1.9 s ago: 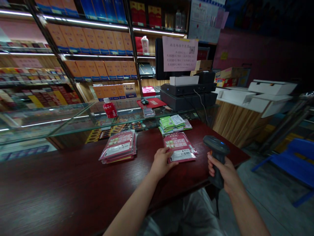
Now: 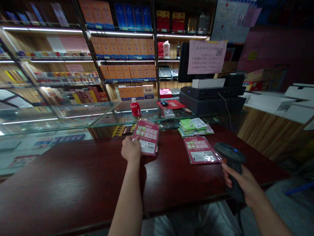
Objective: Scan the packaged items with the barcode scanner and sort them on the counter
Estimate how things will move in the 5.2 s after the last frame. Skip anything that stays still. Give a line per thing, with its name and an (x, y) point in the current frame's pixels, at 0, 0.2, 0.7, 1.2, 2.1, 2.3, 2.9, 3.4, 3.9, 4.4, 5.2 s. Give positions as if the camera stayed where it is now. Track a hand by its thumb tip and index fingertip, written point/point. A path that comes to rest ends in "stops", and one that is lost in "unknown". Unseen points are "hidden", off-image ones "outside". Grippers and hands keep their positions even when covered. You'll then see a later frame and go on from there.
black handheld barcode scanner: (232, 165) (233, 164) (231, 166) (226, 167) (248, 163) (251, 164) (247, 164) (246, 165) (237, 165) (220, 158) (223, 139)
dark pink packet with white label: (146, 137) (149, 131) (181, 131) (185, 134) (200, 146) (200, 146) (207, 146) stops
purple sticker packet: hidden hidden (148, 138) (148, 138) (148, 138) (148, 138) (148, 138) (148, 138) (148, 138) (147, 137) (163, 122)
left hand: (138, 137)/(133, 138) (139, 134)/(137, 137) (175, 143)/(169, 139) (177, 145)/(172, 142) (187, 153)/(183, 145) (193, 160)/(189, 145) (196, 168)/(192, 152) (195, 163)/(192, 154) (160, 138)/(160, 136) (149, 141)/(135, 143) (157, 132)/(152, 130)
right hand: (221, 164)/(224, 165) (222, 164)/(225, 165) (222, 166)/(222, 164) (217, 171)/(219, 170) (237, 164)/(238, 164) (239, 163)/(239, 164) (236, 164)/(237, 163) (235, 164)/(236, 164) (227, 165)/(228, 165) (211, 160)/(213, 160) (214, 142)/(214, 141)

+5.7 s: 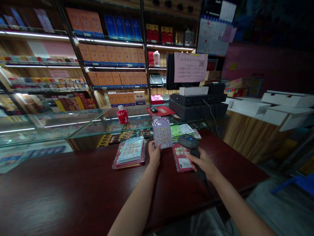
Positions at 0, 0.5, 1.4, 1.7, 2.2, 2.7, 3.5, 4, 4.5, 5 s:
black handheld barcode scanner: (192, 149) (187, 153) (188, 155) (193, 153) (210, 148) (216, 147) (216, 151) (211, 156) stops
purple sticker packet: (162, 133) (158, 133) (157, 133) (158, 133) (164, 138) (187, 157) (192, 157) (187, 161) stops
light blue sticker packet: (132, 149) (132, 149) (132, 149) (132, 149) (132, 149) (132, 149) (132, 149) (133, 150) (129, 150) (146, 134)
left hand: (160, 143)/(157, 142) (158, 144)/(155, 143) (158, 144)/(155, 143) (159, 144)/(154, 143) (162, 147)/(158, 146) (182, 161)/(178, 160) (182, 165)/(177, 153) (139, 151)/(126, 149) (135, 154)/(120, 150) (142, 141)/(140, 139)
right hand: (185, 153)/(188, 152) (180, 157)/(183, 156) (181, 160)/(186, 159) (186, 157)/(189, 157) (201, 149)/(204, 150) (207, 146)/(209, 148) (207, 152)/(208, 152) (201, 159)/(203, 157) stops

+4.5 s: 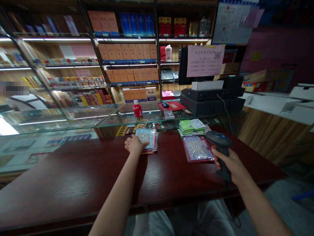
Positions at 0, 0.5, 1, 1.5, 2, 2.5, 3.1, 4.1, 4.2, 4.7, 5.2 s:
black handheld barcode scanner: (221, 148) (220, 148) (212, 153) (203, 153) (209, 152) (226, 139) (223, 140) (215, 143) (215, 143) (217, 143) (218, 142)
light blue sticker packet: (144, 138) (158, 124) (176, 128) (176, 129) (175, 129) (195, 143) (197, 146) stops
left hand: (148, 142)/(135, 138) (155, 131)/(153, 130) (174, 135)/(171, 135) (174, 137)/(171, 136) (174, 136)/(171, 136) (189, 144)/(184, 145) (200, 163)/(194, 147) (165, 137)/(165, 136) (156, 137)/(151, 135) (150, 143)/(137, 140) unknown
right hand: (210, 149)/(213, 149) (210, 149)/(211, 149) (204, 156)/(206, 155) (196, 156)/(200, 158) (201, 154)/(204, 154) (217, 137)/(220, 141) (215, 139)/(217, 141) (207, 145)/(208, 144) (208, 145)/(209, 144) (210, 145)/(211, 143) (211, 143)/(211, 142)

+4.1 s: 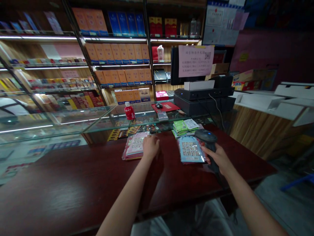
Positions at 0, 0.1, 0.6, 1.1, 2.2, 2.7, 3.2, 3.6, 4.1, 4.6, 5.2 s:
black handheld barcode scanner: (209, 144) (209, 145) (211, 144) (212, 143) (204, 151) (205, 150) (221, 142) (221, 140) (220, 140) (219, 141) (216, 143)
light pink sticker packet: (136, 144) (136, 144) (140, 141) hidden (170, 129) (171, 129) (185, 142) (190, 146) (192, 145) (193, 146) (190, 149)
left hand: (159, 140)/(159, 139) (150, 141)/(145, 139) (144, 147)/(129, 144) unknown
right hand: (201, 147)/(203, 146) (202, 147)/(203, 146) (205, 146)/(205, 145) (205, 145)/(205, 143) (198, 152)/(203, 160) (200, 150)/(202, 153) (215, 138)/(215, 142) (215, 138)/(215, 141) (215, 138)/(215, 141) (213, 138)/(214, 141) (209, 141)/(210, 144)

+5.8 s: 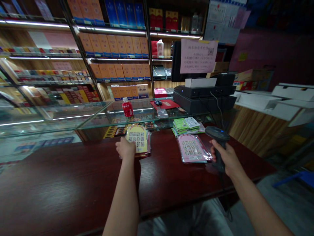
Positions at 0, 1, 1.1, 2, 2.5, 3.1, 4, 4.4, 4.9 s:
black handheld barcode scanner: (218, 143) (218, 149) (216, 150) (213, 153) (225, 142) (227, 141) (221, 143) (215, 144) (218, 144)
yellow sticker packet: (137, 138) (178, 128) (177, 128) (176, 129) (191, 141) (193, 147) stops
left hand: (133, 142)/(127, 139) (176, 136)/(172, 133) (176, 136)/(172, 133) (175, 137)/(172, 133) (186, 144)/(184, 141) (195, 156)/(185, 142) (149, 141)/(143, 138) (146, 143)/(131, 141) (137, 141)/(132, 137)
right hand: (211, 141)/(211, 143) (212, 149)/(213, 152) (210, 151)/(211, 153) (207, 155)/(209, 157) (217, 143)/(219, 144) (219, 141)/(221, 144) (212, 143)/(215, 145) (206, 144)/(209, 146) (209, 144)/(211, 146)

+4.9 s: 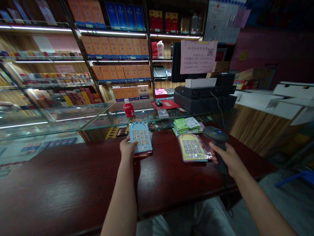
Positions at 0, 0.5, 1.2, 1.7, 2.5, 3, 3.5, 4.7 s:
black handheld barcode scanner: (218, 143) (220, 144) (214, 153) (221, 148) (229, 143) (229, 143) (228, 143) (218, 144)
light blue sticker packet: (140, 137) (170, 122) (176, 126) (178, 129) (194, 145) (196, 144) (197, 145) (193, 147)
left hand: (139, 141)/(134, 138) (169, 129)/(166, 127) (175, 134)/(173, 132) (177, 134)/(174, 132) (190, 148)/(181, 139) (200, 163)/(194, 143) (193, 146)/(186, 135) (153, 145)/(139, 139)
right hand: (209, 144)/(211, 145) (212, 146)/(212, 147) (208, 156)/(211, 158) (213, 150)/(215, 152) (221, 143)/(224, 145) (221, 143)/(224, 145) (220, 143)/(222, 146) (209, 145)/(211, 146)

